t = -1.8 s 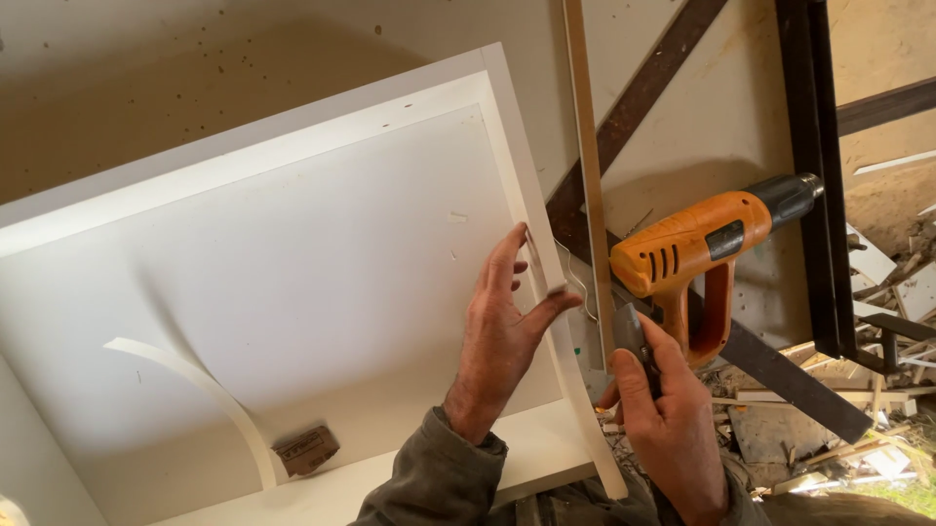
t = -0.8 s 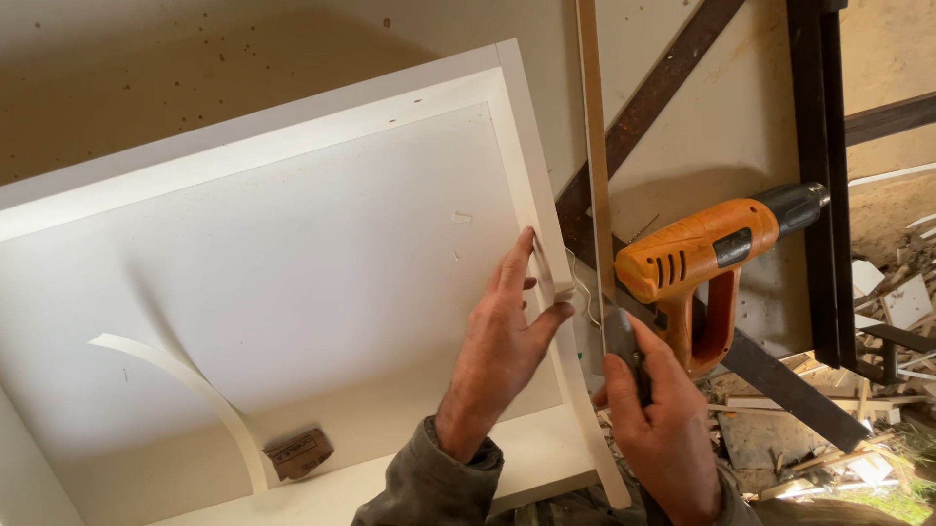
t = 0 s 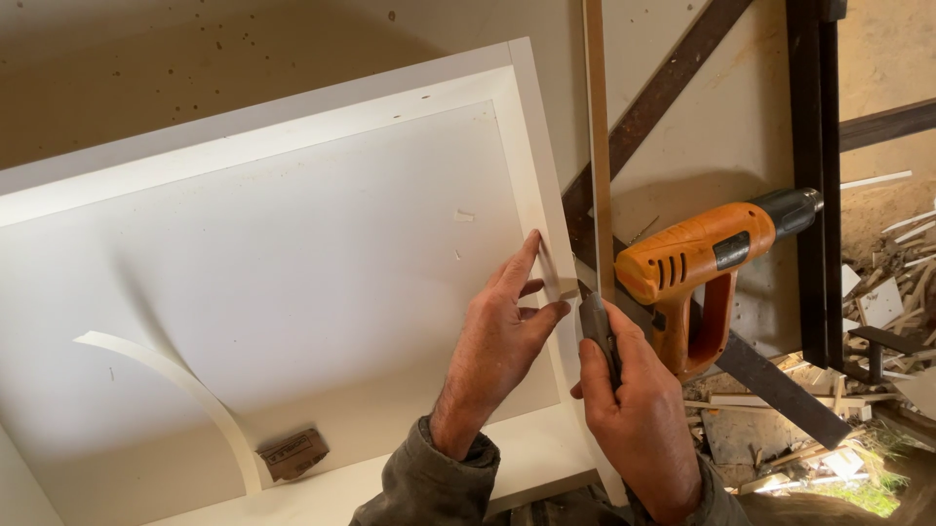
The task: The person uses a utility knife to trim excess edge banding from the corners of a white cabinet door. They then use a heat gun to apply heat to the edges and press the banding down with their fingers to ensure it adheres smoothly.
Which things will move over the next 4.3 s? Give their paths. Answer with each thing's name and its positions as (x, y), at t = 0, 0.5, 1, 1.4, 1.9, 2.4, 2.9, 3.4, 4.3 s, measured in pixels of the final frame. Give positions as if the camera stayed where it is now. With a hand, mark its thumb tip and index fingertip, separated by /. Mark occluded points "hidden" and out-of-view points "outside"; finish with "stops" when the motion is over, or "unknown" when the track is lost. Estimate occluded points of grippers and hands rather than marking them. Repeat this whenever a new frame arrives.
grey utility knife: (597, 327) (588, 318) (577, 327) (578, 339) (568, 331) (560, 332) (561, 347) stops
left hand: (564, 304)/(533, 226) (559, 303)/(529, 228) (556, 302)/(525, 228) (549, 306)/(519, 228) (533, 320)/(505, 238) (540, 334)/(510, 261) (538, 340)/(510, 267) (540, 347)/(511, 275) (540, 352)/(512, 280)
right hand: (584, 346)/(602, 301) (578, 339)/(588, 295) (570, 344)/(580, 303) (571, 349)/(578, 311) (559, 345)/(569, 319) (552, 344)/(554, 338) (555, 357)/(558, 357) (557, 363)/(560, 368) (556, 358)/(560, 375)

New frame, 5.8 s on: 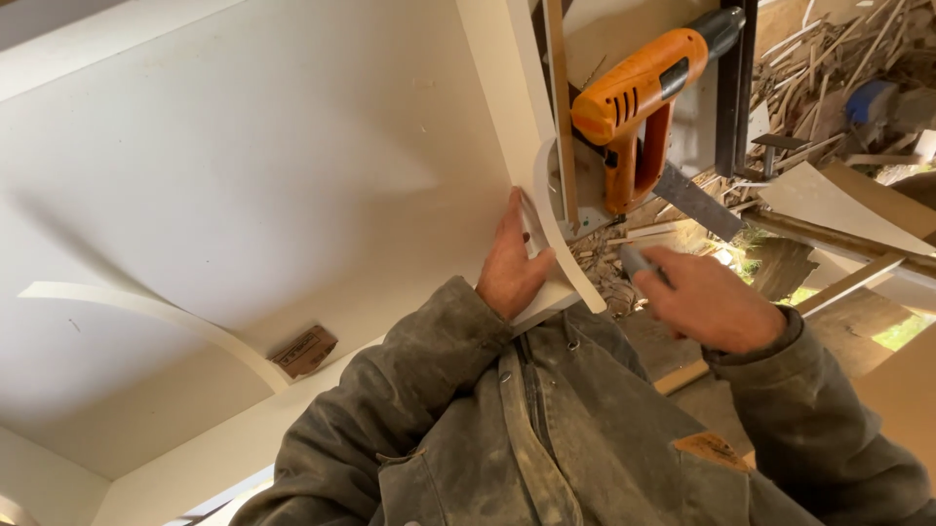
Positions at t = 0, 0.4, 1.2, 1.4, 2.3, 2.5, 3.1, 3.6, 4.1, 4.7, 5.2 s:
grey utility knife: (641, 264) (648, 253) (573, 201) (567, 199) (563, 187) (561, 185) (565, 191) (564, 192) (563, 196) (552, 201) (550, 205)
left hand: (551, 253)/(511, 192) (553, 243)/(520, 191) (547, 182)/(528, 151) (544, 180)/(524, 150) (541, 177)/(517, 140) (542, 177)/(518, 140) (503, 179)/(497, 144) (496, 169)/(499, 144) (489, 167)/(489, 139) (494, 169)/(497, 143) (499, 198)/(511, 177)
right hand: (634, 273)/(638, 274) (642, 266)/(649, 242) (564, 218)/(579, 186) (557, 218)/(573, 184) (555, 207)/(573, 176) (552, 200)/(568, 175) (557, 207)/(574, 173) (556, 209)/(569, 176) (552, 212)/(566, 181) (543, 215)/(553, 186) (542, 217)/(555, 196)

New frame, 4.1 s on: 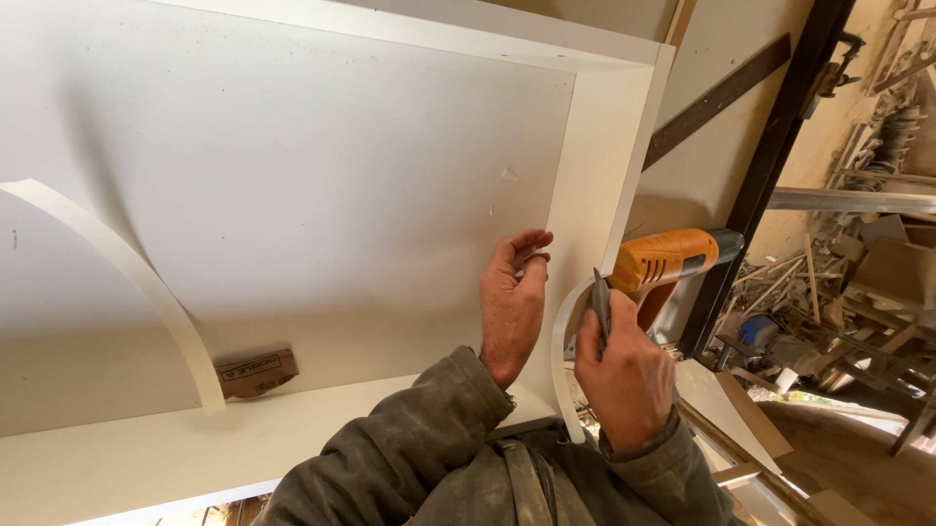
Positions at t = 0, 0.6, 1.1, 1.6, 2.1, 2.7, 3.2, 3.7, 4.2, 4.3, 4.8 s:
grey utility knife: (601, 304) (587, 305) (576, 306) (568, 317) (568, 318) (560, 321) (564, 336) (567, 354) (563, 369) (559, 378) (563, 385)
thin white edge banding offcut: hidden hidden hidden hidden hidden hidden (543, 301) (539, 320) (538, 332) (538, 338) (538, 352)
left hand: (538, 257)/(543, 233) (543, 261)/(547, 239) (539, 287)/(550, 271) (546, 285)/(548, 277) (550, 280)/(547, 278) (540, 275)/(537, 271) (531, 270)/(529, 268) (528, 270)/(525, 267) stops
right hand: (588, 315)/(607, 293) (575, 315)/(591, 293) (567, 315)/(582, 300) (557, 326)/(572, 310) (558, 324)/(569, 310) (553, 331)/(567, 326) (558, 345)/(570, 341) (558, 363)/(580, 376) (552, 381)/(572, 382) (550, 393)/(562, 385) (554, 399)/(563, 392)

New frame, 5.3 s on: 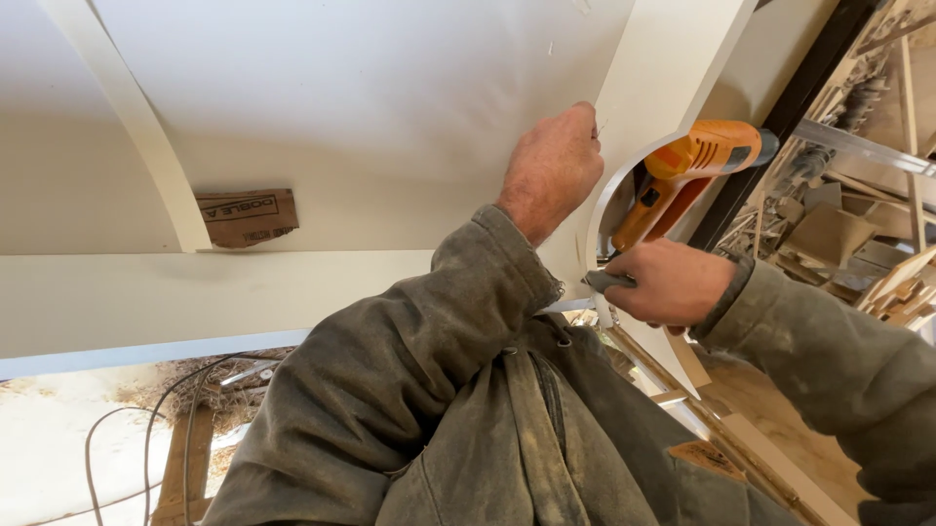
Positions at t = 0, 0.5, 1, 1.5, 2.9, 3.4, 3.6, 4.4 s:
grey utility knife: (610, 282) (612, 294) (699, 294) (711, 305) (698, 246) (692, 237) (690, 236) (772, 249)
thin white edge banding offcut: (581, 245) (578, 253) (664, 345) (661, 343) (653, 330) (648, 327) (648, 326) (566, 340)
left hand: (593, 140)/(587, 138) (594, 138)/(590, 140) (611, 269)/(605, 233) (648, 353)/(633, 346) (642, 336)/(635, 331) (638, 335)/(637, 345) (638, 334)/(638, 344) (574, 378)/(574, 359)
right hand: (607, 293)/(626, 304) (607, 307)/(602, 301) (700, 309)/(693, 287) (700, 318)/(683, 315) (676, 291)/(644, 295) (674, 290)/(643, 292) (673, 286)/(642, 291) (722, 273)/(726, 270)

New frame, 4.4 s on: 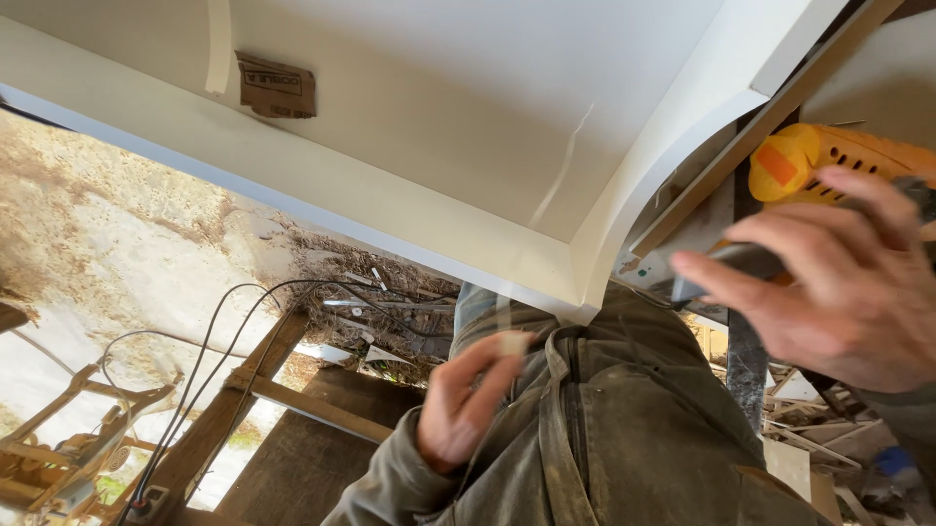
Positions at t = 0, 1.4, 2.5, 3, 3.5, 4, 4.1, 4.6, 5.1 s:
grey utility knife: (760, 260) (679, 275) (665, 274) (655, 277) (654, 274) (652, 272) (643, 268) (703, 290) (699, 327)
left hand: (508, 364)/(525, 352) (504, 363)/(494, 342) (500, 360)/(489, 338) (498, 357)/(487, 335) (501, 358)/(489, 336) (504, 358)/(490, 332) (509, 359)/(492, 332) (580, 353)/(569, 299) (618, 284)/(583, 269)
right hand: (696, 285)/(677, 261) (657, 298)/(603, 291) (665, 298)/(601, 293) (646, 297)/(589, 292) (641, 295)/(588, 291) (647, 296)/(592, 288) (631, 287)/(580, 280) (716, 279)/(691, 277) (665, 324)/(663, 338)

